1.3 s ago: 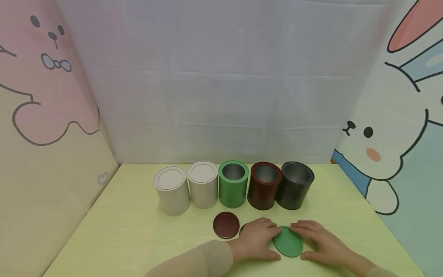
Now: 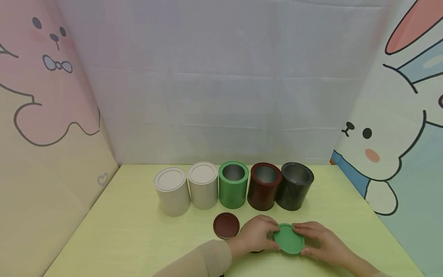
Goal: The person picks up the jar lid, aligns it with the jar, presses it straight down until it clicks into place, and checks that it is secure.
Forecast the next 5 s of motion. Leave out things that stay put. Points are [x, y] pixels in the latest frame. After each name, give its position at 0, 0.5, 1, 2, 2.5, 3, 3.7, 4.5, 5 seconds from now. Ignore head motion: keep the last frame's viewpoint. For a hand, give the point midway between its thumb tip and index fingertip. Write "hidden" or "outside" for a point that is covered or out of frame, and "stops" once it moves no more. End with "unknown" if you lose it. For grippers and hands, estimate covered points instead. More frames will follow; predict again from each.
green jar lid: [289, 239] [290, 233] [288, 224] [265, 199] [251, 188] [240, 180] [234, 171] stops
left hand: [279, 239] [280, 233] [277, 223] [255, 198] [241, 188] [231, 181] [224, 171] stops
right hand: [295, 242] [297, 235] [295, 225] [273, 201] [259, 190] [249, 181] [242, 172] stops

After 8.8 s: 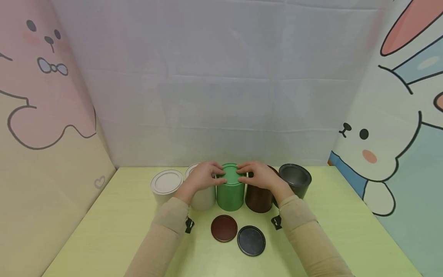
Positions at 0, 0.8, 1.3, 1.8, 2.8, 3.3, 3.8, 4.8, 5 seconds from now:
left hand: [225, 178] [224, 178] [224, 177] [226, 179] [211, 215] [214, 226] [217, 229] stops
right hand: [236, 177] [236, 176] [237, 177] [241, 181] [243, 215] [237, 224] [230, 229] stops

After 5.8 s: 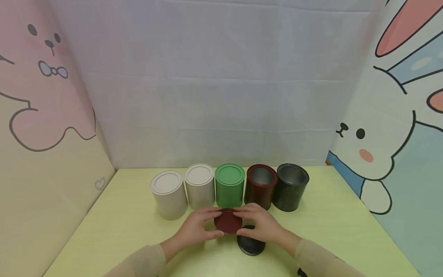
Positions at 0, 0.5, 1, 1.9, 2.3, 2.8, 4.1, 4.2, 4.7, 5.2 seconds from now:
dark red jar lid: [228, 221] [233, 217] [241, 206] [258, 188] [261, 178] stops
left hand: [221, 223] [226, 219] [234, 207] [249, 188] [254, 178] [256, 173] stops
right hand: [234, 223] [239, 219] [248, 206] [264, 189] [269, 179] [270, 173] stops

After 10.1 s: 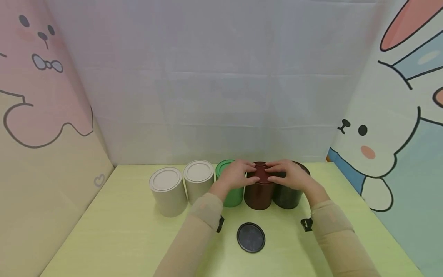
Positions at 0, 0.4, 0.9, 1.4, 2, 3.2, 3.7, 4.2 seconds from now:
left hand: [256, 174] [256, 175] [257, 175] [260, 177] [249, 222] [246, 239] [245, 240] [250, 236]
right hand: [267, 176] [267, 175] [268, 176] [271, 181] [263, 220] [257, 238] [257, 238] [265, 235]

